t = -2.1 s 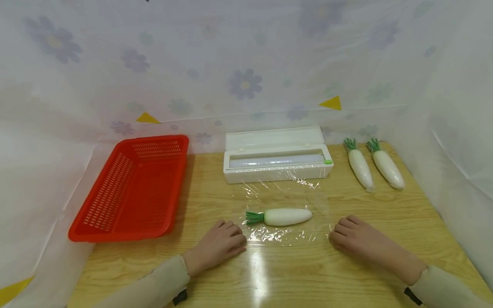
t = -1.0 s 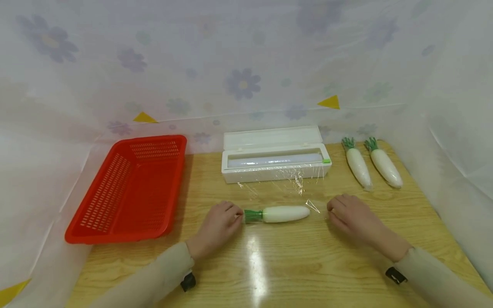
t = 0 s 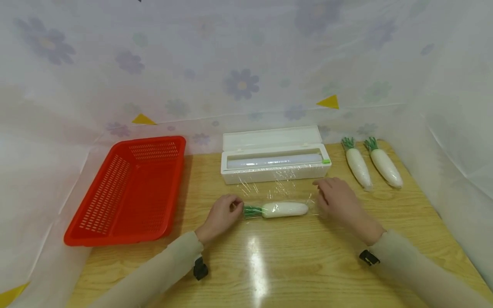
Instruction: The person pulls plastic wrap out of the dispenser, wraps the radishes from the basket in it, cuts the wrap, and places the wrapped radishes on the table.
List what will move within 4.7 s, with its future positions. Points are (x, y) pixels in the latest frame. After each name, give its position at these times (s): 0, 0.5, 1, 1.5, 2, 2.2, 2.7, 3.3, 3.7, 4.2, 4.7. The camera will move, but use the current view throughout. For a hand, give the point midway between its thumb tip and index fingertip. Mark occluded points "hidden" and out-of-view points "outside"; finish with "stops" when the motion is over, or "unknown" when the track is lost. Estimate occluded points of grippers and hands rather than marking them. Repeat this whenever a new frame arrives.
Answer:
white radish with green top: (279, 210) (278, 209) (279, 210) (280, 207) (279, 205) (278, 204) (277, 201) (276, 196) (276, 193) stops
sheet of clear plastic wrap: (280, 198) (278, 197) (279, 197) (279, 195) (278, 194) (278, 193) (277, 189) (276, 187) stops
left hand: (245, 205) (242, 202) (275, 212) (273, 210) (272, 208) (272, 205) (270, 202) (270, 196) (269, 194) stops
right hand: (316, 192) (294, 210) (294, 211) (300, 207) (297, 207) (293, 208) (292, 202) (293, 199) (293, 192) stops

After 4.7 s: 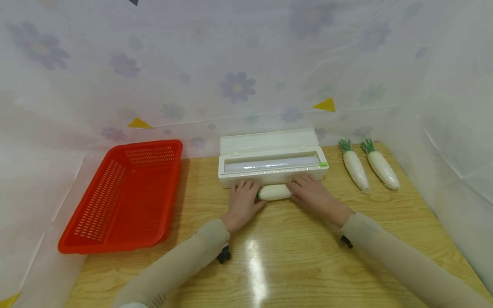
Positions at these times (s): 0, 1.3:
sheet of clear plastic wrap: (273, 187) (258, 185)

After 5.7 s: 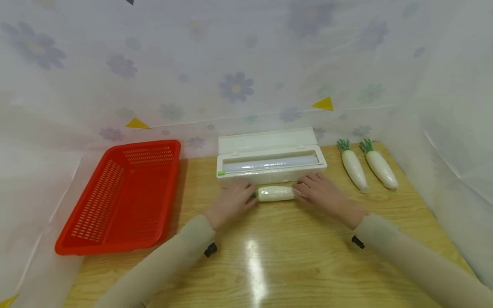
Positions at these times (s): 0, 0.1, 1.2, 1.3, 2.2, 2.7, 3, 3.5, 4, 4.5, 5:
white radish with green top: (273, 194) (274, 194) (272, 196) (272, 196) (274, 225) (275, 227) (274, 225) (272, 220) (272, 215) (272, 207) (271, 213)
sheet of clear plastic wrap: (273, 188) (274, 188) (272, 190) (272, 190) (274, 217) (275, 219) (274, 219) (272, 216) (272, 213) (272, 207) (271, 213)
left hand: (257, 196) (263, 199) (260, 195) (259, 198) (267, 227) (268, 231) (268, 226) (267, 224) (267, 213) stops
right hand: (298, 191) (295, 195) (290, 200) (290, 200) (296, 221) (296, 229) (295, 222) (293, 218) (291, 215) (287, 206) (291, 212)

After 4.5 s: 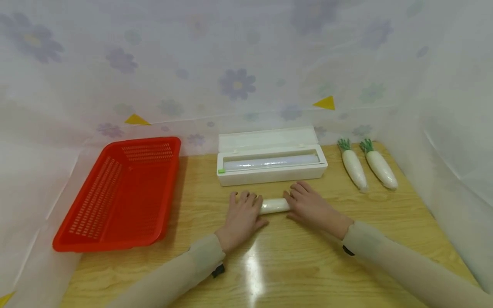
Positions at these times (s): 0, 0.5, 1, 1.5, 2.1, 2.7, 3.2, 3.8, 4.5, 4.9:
white radish with green top: (272, 206) (271, 212) (274, 224) (274, 219) stops
sheet of clear plastic wrap: (272, 206) (271, 212) (274, 224) (274, 219) stops
left hand: (267, 210) (267, 211) (268, 226) stops
right hand: (288, 205) (291, 211) (296, 221) (297, 217) (304, 212) (310, 208) (301, 209) (303, 207) (298, 209) (299, 212)

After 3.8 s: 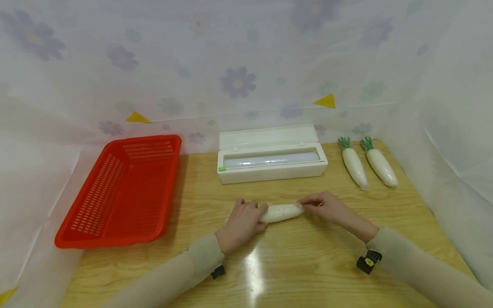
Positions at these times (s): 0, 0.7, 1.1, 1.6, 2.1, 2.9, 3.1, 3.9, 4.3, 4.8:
left hand: (268, 220) (267, 220) (268, 220) (268, 220) (269, 217) (246, 211) (241, 212) (238, 209) (240, 207) (242, 217)
right hand: (302, 205) (298, 207) (298, 210) (297, 211) (296, 211) (293, 210) (293, 209) (294, 210) stops

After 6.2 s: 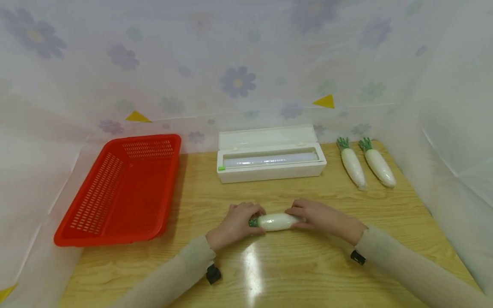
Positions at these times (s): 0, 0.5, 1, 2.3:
white radish with green top: (273, 222) (290, 220) (342, 199) hidden
sheet of clear plastic wrap: (273, 222) (290, 220) (342, 199) hidden
left hand: (268, 224) (241, 214) (229, 208) unknown
right hand: (291, 221) (311, 217) (365, 208) unknown

